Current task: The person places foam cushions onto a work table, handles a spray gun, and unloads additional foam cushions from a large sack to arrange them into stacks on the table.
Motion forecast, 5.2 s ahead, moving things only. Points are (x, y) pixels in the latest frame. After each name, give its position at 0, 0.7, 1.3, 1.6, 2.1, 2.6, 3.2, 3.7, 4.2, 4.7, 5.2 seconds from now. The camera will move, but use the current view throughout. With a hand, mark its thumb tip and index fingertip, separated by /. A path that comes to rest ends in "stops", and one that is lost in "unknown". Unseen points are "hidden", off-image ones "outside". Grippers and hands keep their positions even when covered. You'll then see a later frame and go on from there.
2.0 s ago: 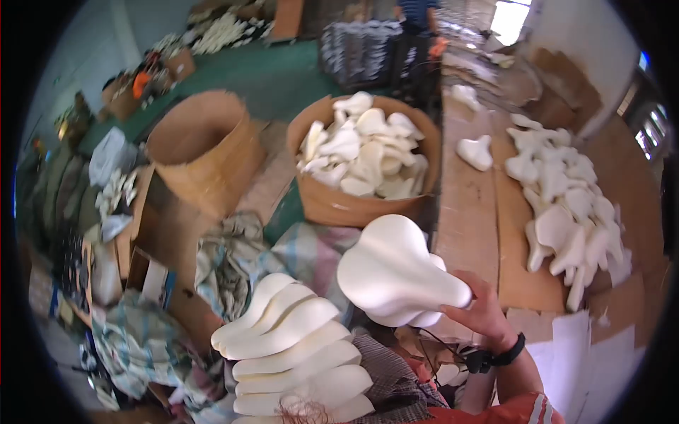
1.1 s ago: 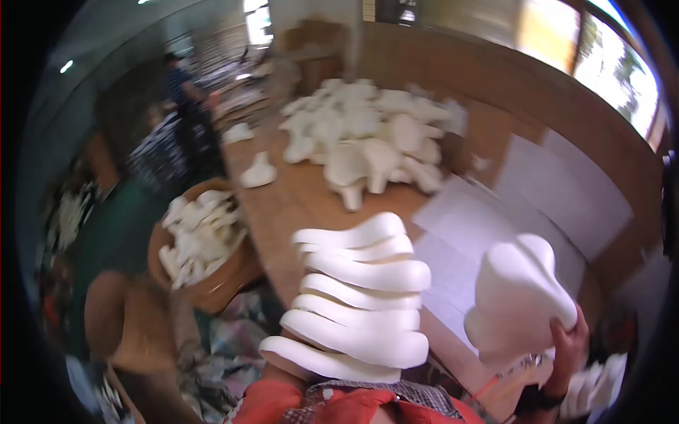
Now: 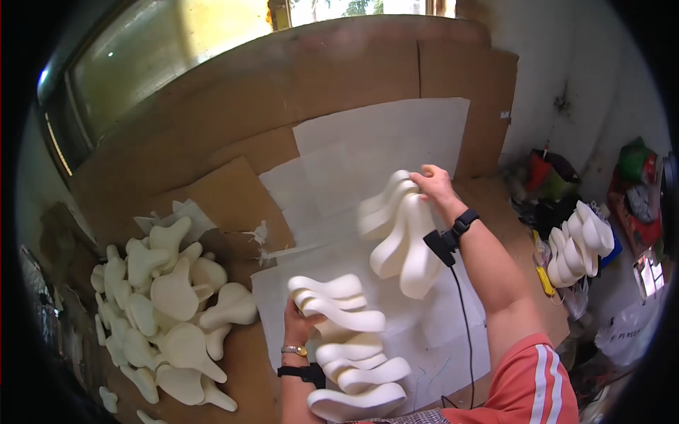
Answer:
short stack of white foam saddle cushions: (403, 231) (386, 240) stops
tall stack of white foam saddle cushions: (350, 344) (337, 295) (336, 312) stops
metal spray gun: (497, 323) (497, 323) (497, 323) (497, 323) (497, 323) (500, 312) (495, 313) outside outside outside (523, 422)
nested white foam saddle cushions: hidden hidden hidden hidden (399, 396) (397, 399) outside (384, 402) (367, 408) (300, 415) (377, 380)
left hand: (326, 313)/(308, 289) (315, 227)/(304, 218) (282, 358)/(284, 355) (286, 345)/(288, 343) (315, 395)/(312, 385) (357, 415)/(347, 399) outside (361, 404)/(347, 386) (344, 408)/(334, 392) (285, 414)/(274, 398) (356, 377)/(331, 353)
right hand: (408, 181)/(416, 178) (364, 352)/(359, 324) (363, 384)/(345, 367) (365, 419)/(352, 412) (431, 369)/(437, 352) (479, 342)/(488, 318) (497, 327)/(505, 312) outside outside outside outside

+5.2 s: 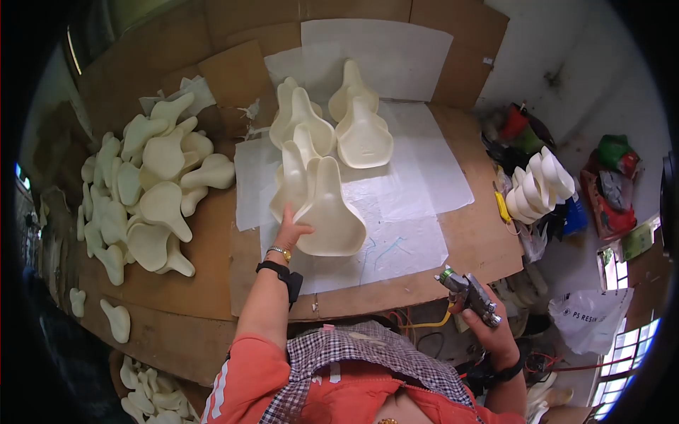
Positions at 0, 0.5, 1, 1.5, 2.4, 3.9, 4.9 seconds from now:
metal spray gun: (471, 295) (440, 290) (438, 288) (506, 209) (450, 224) (389, 279) (406, 295)
nested white foam saddle cushions: (329, 217) (262, 249) (241, 244) (308, 183) (377, 120) (312, 252) hidden
left hand: (311, 221)/(293, 198) (250, 272)/(244, 255) (230, 264)/(227, 245) (288, 198)/(287, 181) (345, 123)/(345, 125) (298, 273)/(280, 252) (194, 372)/(191, 369)
right hand: (463, 311)/(467, 279) (432, 308)/(430, 276) (422, 307)/(425, 273) (498, 211)/(496, 191) (447, 226)/(448, 215) (383, 296)/(376, 279) (391, 328)/(385, 294)

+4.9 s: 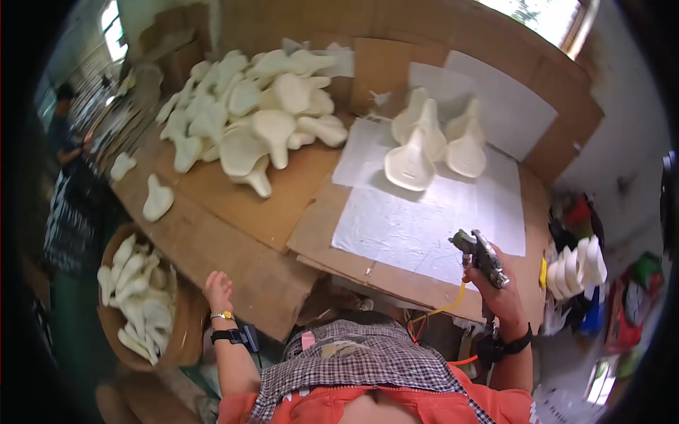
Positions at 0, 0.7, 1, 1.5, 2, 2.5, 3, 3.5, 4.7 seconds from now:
metal spray gun: (482, 258) (519, 208) (507, 195) (509, 169) (535, 197) (530, 203) (528, 204) (522, 192) (478, 191)
nested white foam saddle cushions: (410, 164) (410, 164) (410, 168) (380, 127) (432, 134) (452, 132) (468, 147) (456, 124) (187, 109)
left hand: (221, 271)/(217, 268) (367, 163)/(361, 160) (394, 167)/(390, 160) (361, 135)/(358, 127) (418, 132)/(416, 121) (438, 135)/(438, 127) (453, 150)/(456, 143) (437, 130)/(442, 125) (197, 130)/(195, 145)
right hand: (471, 269)/(475, 242) (511, 216)/(515, 200) (500, 199)/(504, 190) (501, 174)/(508, 165) (532, 197)/(536, 195) (524, 202)/(529, 199) (524, 203)/(528, 200) (517, 192)/(521, 188) (472, 197)/(470, 190)

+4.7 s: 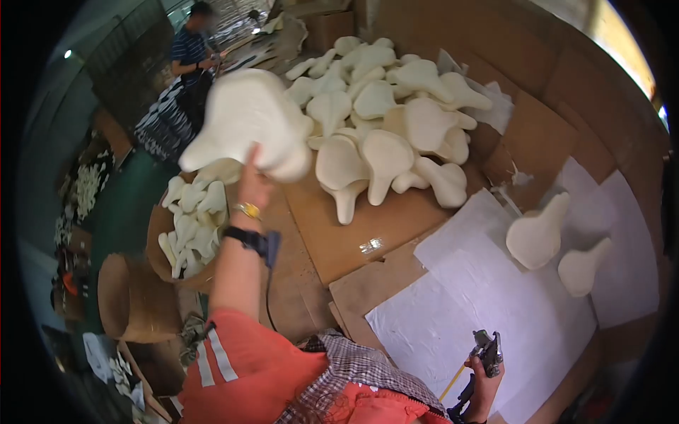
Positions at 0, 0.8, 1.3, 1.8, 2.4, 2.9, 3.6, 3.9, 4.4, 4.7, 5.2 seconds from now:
metal spray gun: (488, 352) (539, 317) (538, 315) (543, 332) (542, 347) (521, 343) (496, 344) (480, 358) (470, 385) (513, 412) hidden
nested white foam saddle cushions: (535, 237) (535, 237) (516, 197) (539, 187) (549, 221) (575, 250) (538, 258) (346, 224) hidden hidden hidden
left hand: (258, 146)/(262, 149) (461, 176)/(460, 168) (479, 194)/(481, 185) (500, 181)/(500, 177) (512, 209)/(516, 201) (549, 238)/(558, 228) (503, 258)/(504, 248) (326, 225)/(332, 222) (224, 326)/(229, 326) (252, 399)/(253, 399) (238, 393)/(243, 394)
right hand: (474, 354)/(485, 343) (528, 315)/(544, 306) (531, 314)/(542, 308) (534, 328)/(546, 326) (536, 343)/(544, 343) (517, 338)/(522, 340) (486, 343)/(495, 337) (466, 361)/(477, 349) (455, 391)/(475, 375) (501, 410)/(516, 404) (258, 377)/(255, 366)

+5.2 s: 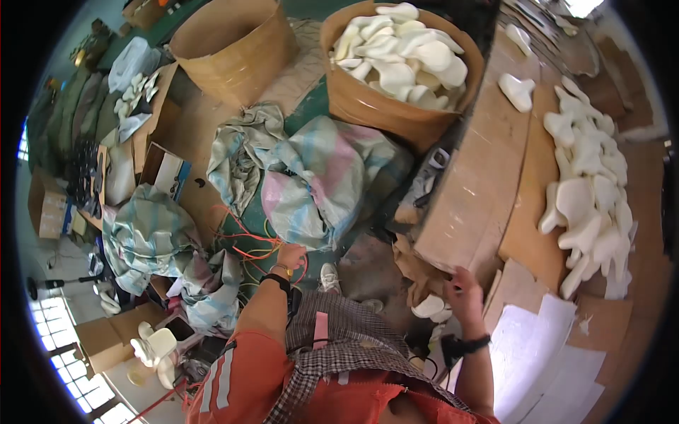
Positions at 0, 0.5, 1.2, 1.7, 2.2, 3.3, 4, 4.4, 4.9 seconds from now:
large striped woven sack: (324, 180) (317, 174) (334, 192) (350, 206) (330, 201) (536, 160) (519, 193) (505, 188) (512, 192)
single white foam saddle cushion: hidden hidden hidden hidden hidden hidden (563, 166) (563, 166) (542, 164)
left hand: (306, 244)/(305, 248) (302, 209)/(294, 207) (305, 252)/(304, 251) (304, 226)/(301, 228) (283, 232)/(287, 229) (519, 86)/(517, 51) (479, 169)/(477, 165) (561, 109)/(554, 81) (544, 171)/(541, 148)
right hand: (449, 282)/(455, 270) (323, 203)/(320, 194) (366, 163)/(377, 160) (373, 170)/(377, 160) (361, 172)/(359, 169) (649, 292)/(657, 279) (587, 259)/(597, 256) (505, 225)/(501, 222) (580, 208)/(585, 201)

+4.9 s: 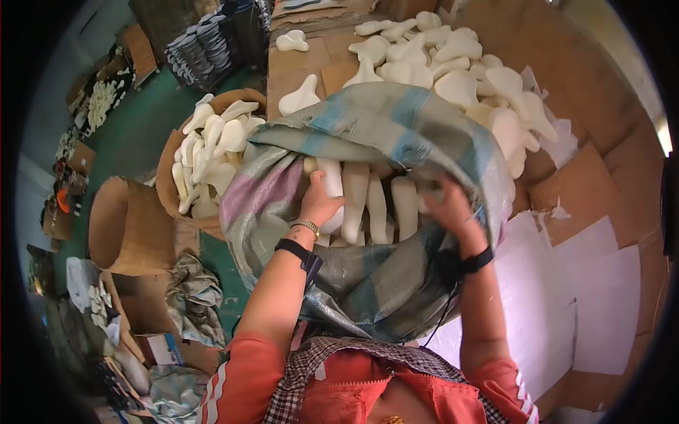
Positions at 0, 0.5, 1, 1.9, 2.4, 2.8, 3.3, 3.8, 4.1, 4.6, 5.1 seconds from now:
single white foam saddle cushion: (330, 194) (272, 209) (193, 251) (389, 165) (535, 250) (573, 277) (576, 248) (584, 264) (584, 264) (584, 264) (540, 255)
pair of white foam saddle cushions: (366, 204) (355, 202) (329, 201) (601, 264) (577, 245) (609, 263) (609, 263) (601, 257) (585, 247) (570, 235) (565, 245)
left hand: (343, 196)/(321, 172) (262, 238)/(244, 203) (198, 283)/(179, 255) (364, 226)/(354, 150) (515, 269)/(524, 223) (530, 278)/(540, 249) (501, 253)/(506, 234) (498, 254)/(504, 238) (494, 252)/(499, 238) (492, 251)/(497, 237) unknown
right hand: (427, 192)/(434, 171) (372, 223)/(358, 215) (343, 219)/(332, 216) (600, 270)/(607, 262) (583, 251)/(592, 253) (542, 285)/(546, 266) (559, 248)/(560, 247) (574, 266)/(570, 268) (567, 263)/(572, 261) (574, 254)/(581, 255) (499, 284)/(520, 264)

